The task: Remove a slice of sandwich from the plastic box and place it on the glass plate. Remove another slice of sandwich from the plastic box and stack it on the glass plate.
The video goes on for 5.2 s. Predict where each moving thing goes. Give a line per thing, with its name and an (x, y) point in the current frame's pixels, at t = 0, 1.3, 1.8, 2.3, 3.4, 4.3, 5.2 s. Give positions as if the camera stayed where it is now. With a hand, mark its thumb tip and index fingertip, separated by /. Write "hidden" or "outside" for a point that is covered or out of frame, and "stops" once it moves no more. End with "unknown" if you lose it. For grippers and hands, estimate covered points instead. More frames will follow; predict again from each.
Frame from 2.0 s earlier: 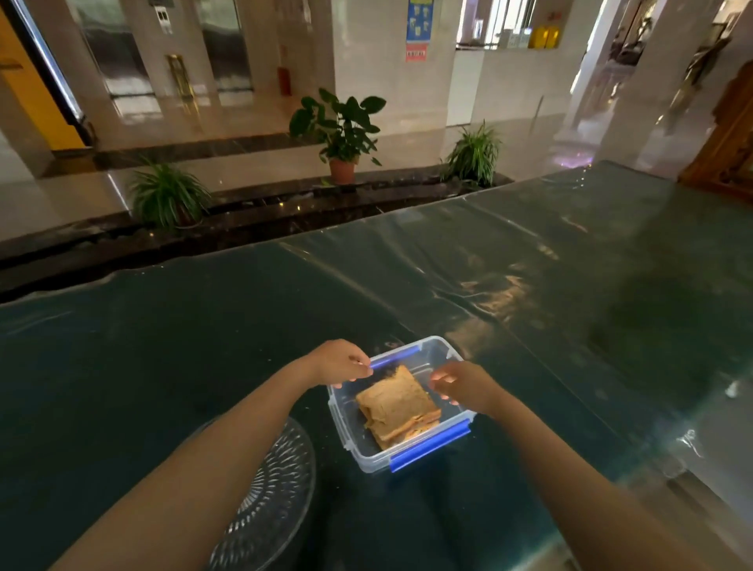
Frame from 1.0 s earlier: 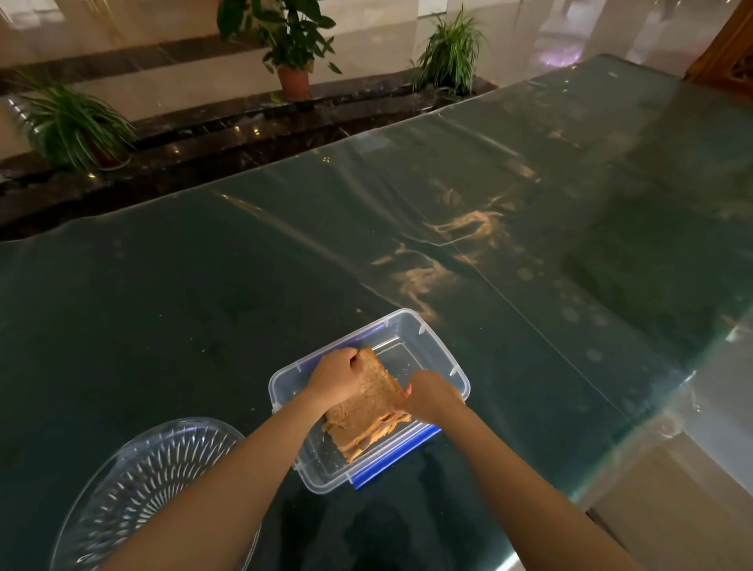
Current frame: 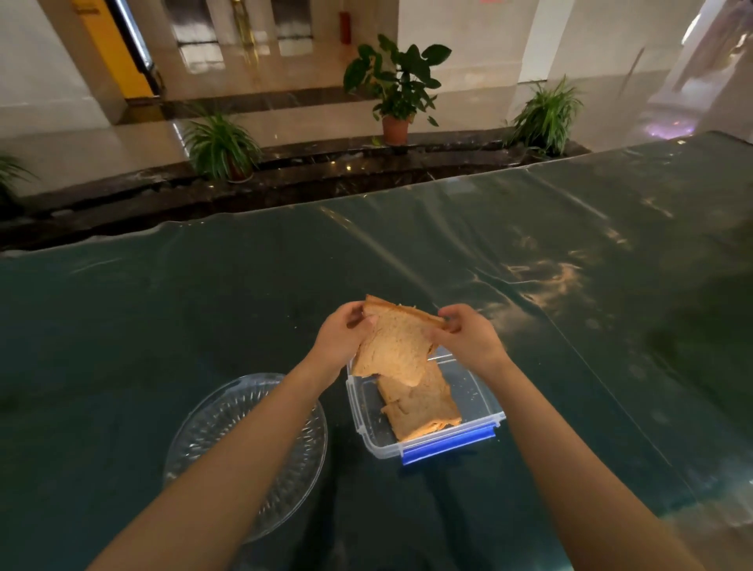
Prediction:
brown bread sandwich slice: (397, 341) (234, 418) (237, 418) (246, 417) stops
brown bread sandwich slice: (419, 403) (419, 403) (419, 403) (419, 403) (423, 405) (418, 387) (275, 378)
left hand: (373, 317)/(373, 304) (211, 412)/(217, 412) (213, 410)/(211, 404) (239, 366)/(235, 347) (431, 373)/(425, 365) (428, 366)/(427, 347) (245, 357)/(247, 352)
right hand: (424, 329)/(437, 313) (258, 378)/(271, 384) (263, 377)/(276, 373) (279, 360)/(297, 335) (449, 404)/(466, 412) (440, 397)/(449, 393) (287, 346)/(306, 336)

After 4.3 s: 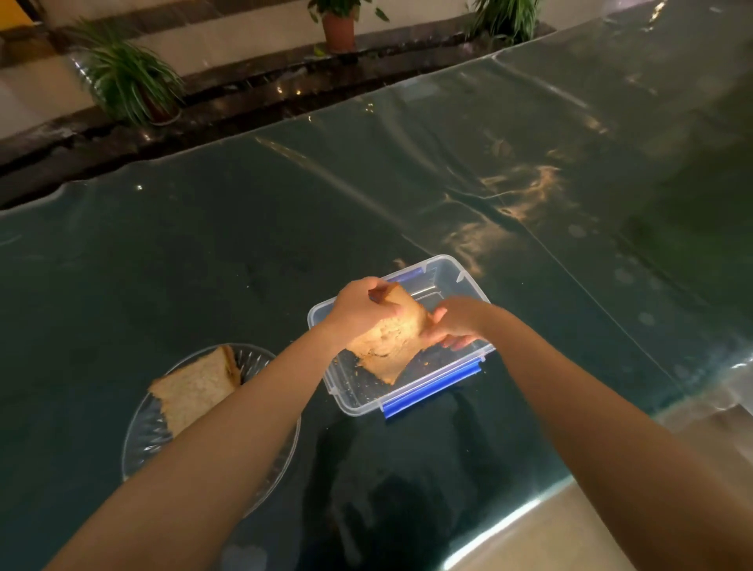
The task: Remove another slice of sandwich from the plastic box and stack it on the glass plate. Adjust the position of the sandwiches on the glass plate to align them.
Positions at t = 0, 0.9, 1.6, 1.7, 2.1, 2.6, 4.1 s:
brown bread sandwich slice: (392, 333) (228, 351) (210, 399) (211, 399) (212, 398) (206, 399) (206, 380)
left hand: (400, 309)/(396, 288) (176, 337)/(181, 330) (156, 388)/(156, 385) (162, 386)/(152, 383) (166, 385)/(149, 380) (140, 394)/(157, 399) (159, 378)/(159, 371)
right hand: (418, 340)/(428, 333) (227, 315)/(252, 299) (206, 362)/(223, 347) (207, 362)/(226, 349) (206, 362)/(229, 340) (225, 354)/(239, 383) (204, 370)/(226, 355)

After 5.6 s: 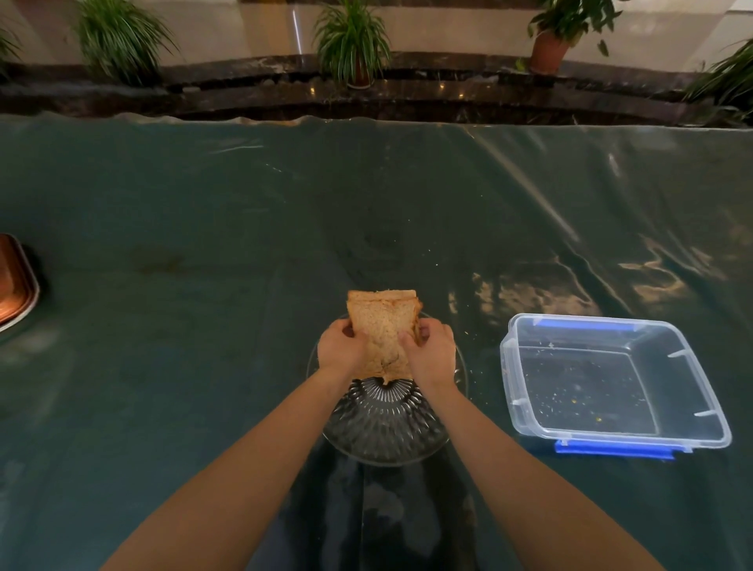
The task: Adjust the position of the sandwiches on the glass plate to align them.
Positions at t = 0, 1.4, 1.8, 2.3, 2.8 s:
brown bread sandwich slice: (384, 340) (384, 354) (387, 364) stops
left hand: (362, 329)/(353, 320) (362, 345)/(356, 336) (362, 355)/(355, 344) stops
right hand: (402, 332)/(417, 322) (405, 350)/(414, 345) (411, 360)/(419, 360) stops

